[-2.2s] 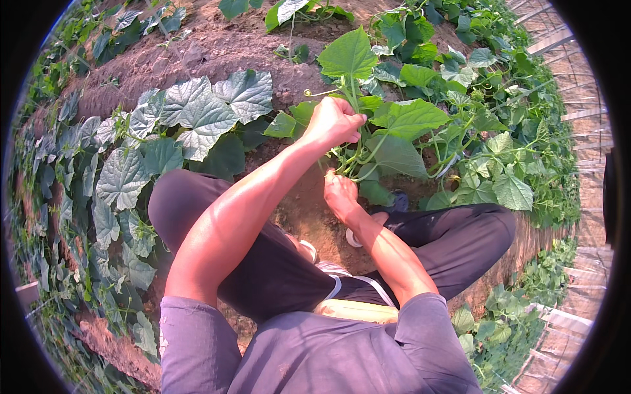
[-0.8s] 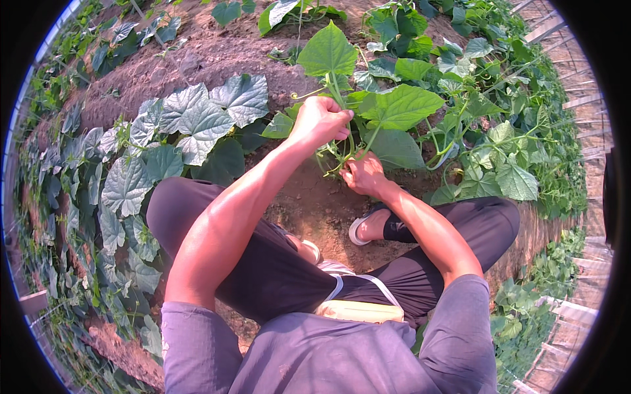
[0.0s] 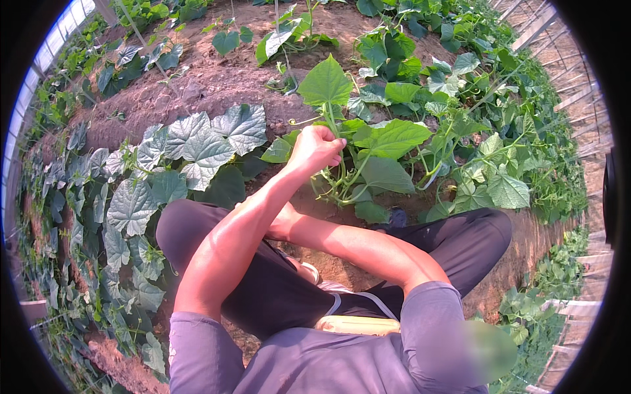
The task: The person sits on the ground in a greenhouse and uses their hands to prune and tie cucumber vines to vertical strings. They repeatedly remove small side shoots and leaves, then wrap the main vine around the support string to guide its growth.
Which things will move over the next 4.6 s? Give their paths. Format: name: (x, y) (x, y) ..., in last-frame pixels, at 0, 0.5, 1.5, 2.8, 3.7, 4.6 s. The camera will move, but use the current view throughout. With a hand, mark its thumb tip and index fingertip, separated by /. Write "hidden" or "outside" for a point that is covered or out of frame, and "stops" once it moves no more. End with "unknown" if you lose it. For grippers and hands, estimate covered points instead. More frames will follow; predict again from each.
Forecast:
cucumber vine: (349, 154) (354, 151) (343, 155) (341, 161) (323, 152) (327, 150)
leafy side shoot: hidden hidden hidden (345, 195) (381, 201) hidden
left hand: (344, 139)/(338, 148) (348, 141)/(340, 148) (339, 134)/(331, 139) (333, 136)/(327, 142) (302, 138)/(298, 145) (314, 133)/(310, 138)
right hand: (252, 216)/(251, 204) (347, 194)/(347, 189) (345, 211)/(340, 222) (341, 205)/(346, 209) (422, 190)/(427, 193) (351, 219)/(345, 205)

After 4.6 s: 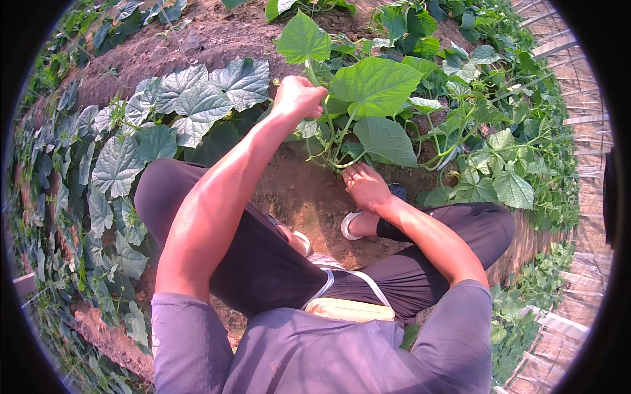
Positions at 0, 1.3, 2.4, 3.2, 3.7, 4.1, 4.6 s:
small leaf sprig: hidden hidden hidden hidden (313, 167) (302, 177) (307, 174)
right hand: (349, 190)/(345, 174) (333, 158)/(340, 161) (334, 175)/(333, 166) (322, 177)/(322, 181) (334, 167)/(331, 167) (308, 172)/(311, 166) (299, 170)/(307, 171)

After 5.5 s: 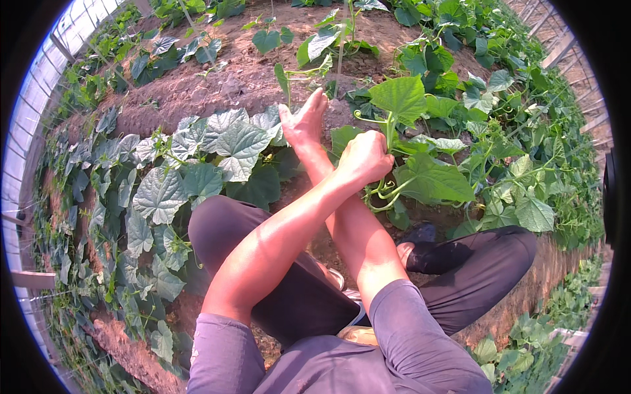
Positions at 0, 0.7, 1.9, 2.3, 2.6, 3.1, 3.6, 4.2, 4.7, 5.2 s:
cucumber vine: (393, 158) (370, 160) (355, 163) (357, 166) (356, 163) (355, 166) (350, 166) (343, 164) (354, 163) (356, 166)
small leaf sprig: (284, 81) (273, 93) stops
left hand: (379, 160)/(370, 158) (355, 146)/(348, 152) (345, 144)/(340, 148) (349, 147)/(343, 151) (351, 142)/(343, 148) (348, 144)/(342, 148) (344, 143)/(338, 148) (334, 143)/(330, 149) (344, 142)/(339, 147) (350, 147)/(345, 152)
right hand: (272, 111)/(303, 91) (337, 268)/(333, 262) (361, 212)/(358, 215) (361, 214)/(360, 219) (359, 211)/(357, 217) (358, 212)/(355, 217) (353, 217)/(355, 209) (352, 231)/(352, 217) (361, 230)/(363, 209) (355, 222)/(359, 213)

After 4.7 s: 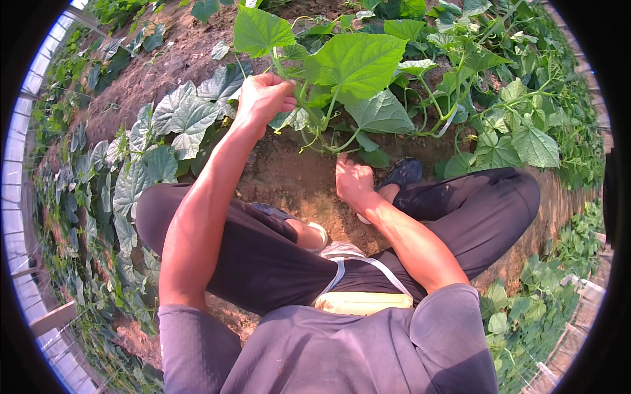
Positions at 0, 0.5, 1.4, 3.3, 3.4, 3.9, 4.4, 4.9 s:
cucumber vine: (310, 103) (311, 107) (334, 117) (327, 117) (327, 117) (328, 121) (330, 126) (340, 113)
left hand: (293, 82)/(289, 90) (299, 87)/(296, 94) (323, 136)/(319, 114) (324, 131)/(322, 128) (323, 130)/(321, 128) (324, 132)/(320, 130) (325, 137)/(321, 135) (334, 152)/(339, 140)
right hand: (340, 177)/(340, 153) (328, 169)/(331, 158) (329, 137)/(327, 133) (329, 133)/(326, 122) (329, 131)/(327, 121) (333, 130)/(337, 125) (360, 123)/(358, 128) (340, 122)/(342, 117)

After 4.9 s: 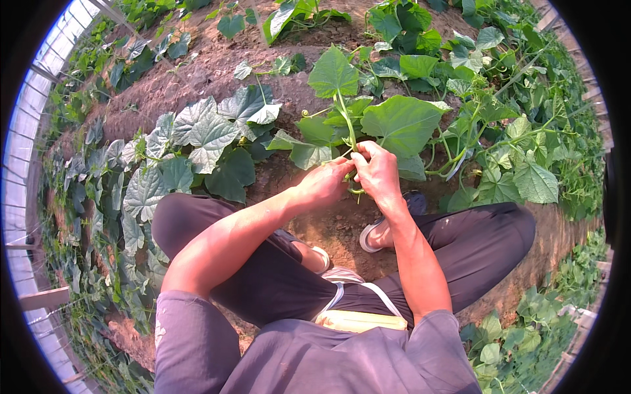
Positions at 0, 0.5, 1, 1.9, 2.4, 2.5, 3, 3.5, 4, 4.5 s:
cucumber vine: (355, 146) (362, 145) (356, 147) (350, 154) (337, 145) (337, 146) (348, 154) (363, 152) (365, 153) (350, 154)
left hand: (346, 182)/(352, 171) (354, 156)/(351, 134) (353, 161)/(353, 147) (342, 155)/(326, 163) (338, 150)/(336, 154) (338, 153)/(336, 157) (347, 166)/(344, 167) (356, 172)/(358, 163) (313, 118)/(312, 117) (337, 137)/(334, 139)
right hand: (354, 154)/(357, 149) (363, 159)/(362, 154) (357, 161)/(355, 158) (352, 167)/(351, 166) (352, 149)/(354, 127) (355, 151)/(359, 129) (379, 129)/(381, 119) (357, 146)/(356, 146) (359, 157)/(357, 156) (351, 153)/(346, 166)

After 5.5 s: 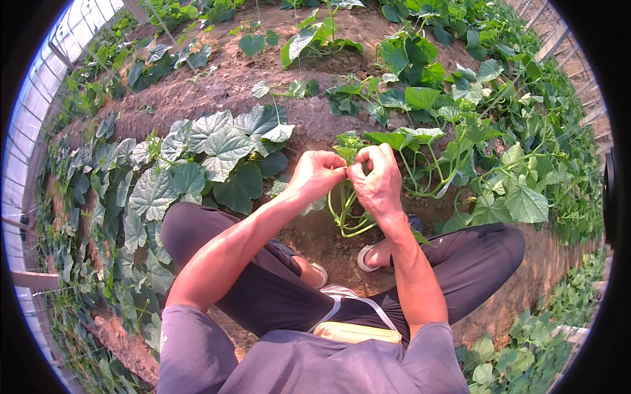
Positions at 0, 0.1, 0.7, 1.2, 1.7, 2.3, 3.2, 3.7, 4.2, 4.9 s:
cucumber vine: (351, 175) (352, 173) (360, 166) (351, 163) (355, 160) (361, 169) (354, 165) (370, 167) (361, 171) (361, 172)
support string: hidden hidden (515, 87) (469, 70) (421, 58) (381, 81) (355, 78) (387, 78) (376, 83) (371, 87)
left hand: (348, 170)/(343, 172) (346, 165)/(342, 168) (339, 164)/(335, 159) (353, 176)/(349, 173) (354, 166)/(352, 163) (366, 169)/(359, 172) (354, 170)/(353, 170) (371, 172)/(368, 174) (362, 171)/(357, 176) (360, 175)/(358, 175)
right hand: (356, 164)/(363, 161) (368, 155)/(374, 151) (360, 149)/(361, 156) (323, 40)/(341, 17) (373, 162)/(361, 163) (363, 179)/(364, 189) (365, 162)/(369, 156) (372, 169)/(367, 174) (371, 175)/(364, 173) (366, 179)/(367, 180)

